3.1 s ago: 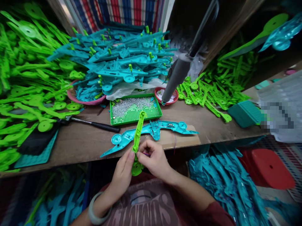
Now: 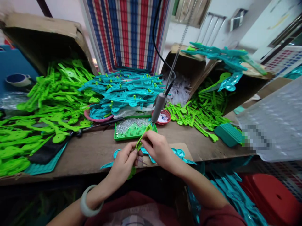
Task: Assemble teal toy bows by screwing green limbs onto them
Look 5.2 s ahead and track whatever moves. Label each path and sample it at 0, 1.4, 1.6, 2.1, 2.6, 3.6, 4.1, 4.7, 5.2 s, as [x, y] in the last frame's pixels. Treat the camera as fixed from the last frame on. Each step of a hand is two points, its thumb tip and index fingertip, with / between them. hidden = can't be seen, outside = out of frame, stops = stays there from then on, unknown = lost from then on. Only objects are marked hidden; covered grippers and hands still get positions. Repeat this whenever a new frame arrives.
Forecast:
green limb half with open ribbed side: [138, 146] [137, 155] [136, 154] [134, 156] [94, 141] [106, 151] stops
left hand: [140, 147]/[144, 144] [138, 156]/[142, 148] [138, 155]/[142, 147] [135, 159]/[141, 163] [102, 139]/[101, 141] [109, 160]/[107, 152] [111, 162]/[112, 156] [108, 161]/[112, 158] [112, 158]/[110, 161]
right hand: [143, 140]/[143, 144] [140, 147]/[140, 147] [140, 147]/[139, 147] [136, 151]/[134, 150] [108, 137]/[108, 129] [118, 149]/[117, 143] [118, 158]/[117, 161] [116, 162]/[114, 164] [122, 155]/[122, 157]

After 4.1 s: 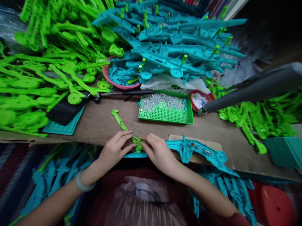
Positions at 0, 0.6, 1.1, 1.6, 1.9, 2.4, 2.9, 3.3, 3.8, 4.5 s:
teal bow body: [185, 148] [185, 148] [185, 148] [185, 148] [185, 148] [185, 148] [185, 148] [186, 148] [177, 143] [179, 144]
left hand: [133, 144]/[134, 138] [129, 141]/[133, 139] [133, 140]/[131, 142] [134, 138]/[130, 141] [133, 141]/[136, 140] [133, 140]/[135, 141] [133, 144]/[135, 144] [145, 148]/[138, 145] [142, 141]/[143, 140] [142, 140]/[143, 135]
right hand: [141, 144]/[139, 145] [138, 146]/[136, 147] [144, 139]/[144, 142] [145, 143]/[145, 145] [145, 143]/[143, 143] [146, 143]/[145, 144] [144, 143]/[145, 144] [150, 149]/[146, 148] [151, 140]/[147, 141] [152, 137]/[151, 140]

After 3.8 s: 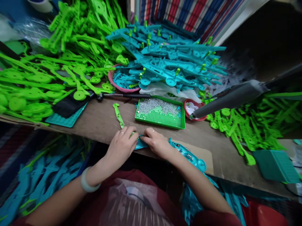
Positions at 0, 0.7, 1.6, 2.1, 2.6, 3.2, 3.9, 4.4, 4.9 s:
green limb half with open ribbed side: [123, 126] [123, 123] [124, 125] [125, 126] [125, 126] [125, 125] [127, 125] [131, 124] [136, 122]
teal bow body: [168, 143] [171, 145] [171, 145] [171, 145] [170, 146] [171, 146] [175, 147] stops
left hand: [136, 139]/[137, 138] [136, 138]/[137, 134] [140, 140]/[136, 142] [143, 146]/[144, 142] [145, 148]/[145, 142] [148, 146]/[148, 148] [150, 144]/[151, 143] unknown
right hand: [145, 139]/[141, 141] [146, 137]/[145, 140] [149, 139]/[145, 141] [151, 137]/[145, 142] [155, 140]/[149, 141] [158, 140]/[157, 143] [200, 135]/[194, 132] unknown

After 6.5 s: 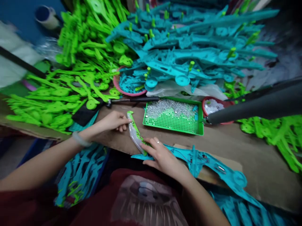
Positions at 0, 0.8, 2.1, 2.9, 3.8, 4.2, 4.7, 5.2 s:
clear plastic blade insert: [135, 137] [134, 138] [132, 133] [136, 143] [136, 137] [138, 139] [129, 133] [127, 141]
smooth green limb cover: hidden hidden [140, 137] [152, 127] [137, 134] [139, 135] [135, 136] [130, 142]
right hand: [145, 163]/[138, 145] [145, 159]/[139, 145] [149, 156]/[141, 149] [158, 147]/[152, 139] [152, 157]/[140, 151] [155, 157]/[141, 151] [156, 157]/[142, 152] [147, 163]/[137, 158]

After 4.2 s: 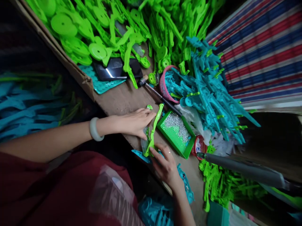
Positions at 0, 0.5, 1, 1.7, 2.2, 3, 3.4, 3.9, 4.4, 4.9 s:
clear plastic blade insert: [144, 133] [145, 124] [141, 130] [143, 128] [154, 126] [153, 132] [147, 133] [146, 141] [145, 141] [144, 140]
smooth green limb cover: [153, 132] [149, 130] [146, 134] [147, 132] [156, 130] [157, 136] [151, 138] [151, 145] stops
gray electric screwdriver: [245, 169] [245, 169] [245, 169] [245, 169] [246, 153] [220, 141] [226, 142] [201, 120] [211, 130] [218, 137]
left hand: [146, 138]/[155, 119] [145, 138]/[152, 127] [141, 163]/[150, 152] [141, 163]/[151, 153] [177, 157]/[179, 145] [164, 165]/[170, 159] [149, 163]/[157, 161] [150, 174]/[159, 167] stops
right hand: [154, 158]/[149, 148] [156, 159]/[147, 148] [156, 163]/[150, 154] [277, 202]/[255, 182] [227, 149]/[226, 141] [209, 135]/[208, 130] [214, 135]/[215, 131] [178, 115]/[178, 107] unknown

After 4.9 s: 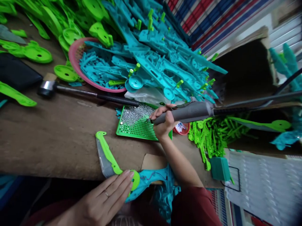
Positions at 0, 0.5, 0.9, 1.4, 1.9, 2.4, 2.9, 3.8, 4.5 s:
clear plastic blade insert: [104, 161] [104, 160] [104, 161] [105, 161] [105, 161] [105, 160] [106, 159] [109, 175] [109, 175]
smooth green limb cover: [113, 163] [113, 162] [113, 162] [114, 161] [114, 161] [114, 161] [115, 161] [118, 171] [118, 171]
gray electric screwdriver: [184, 113] [185, 113] [184, 114] [166, 210] [156, 222] [187, 115] [186, 114] [183, 114] [183, 115]
right hand: [167, 111]/[168, 107] [167, 109]/[169, 106] [166, 110]/[169, 106] [132, 221]/[139, 171] [126, 192]/[113, 191] [167, 114]/[169, 108] [169, 111]/[170, 107] [164, 111]/[168, 106] [162, 112]/[168, 106]

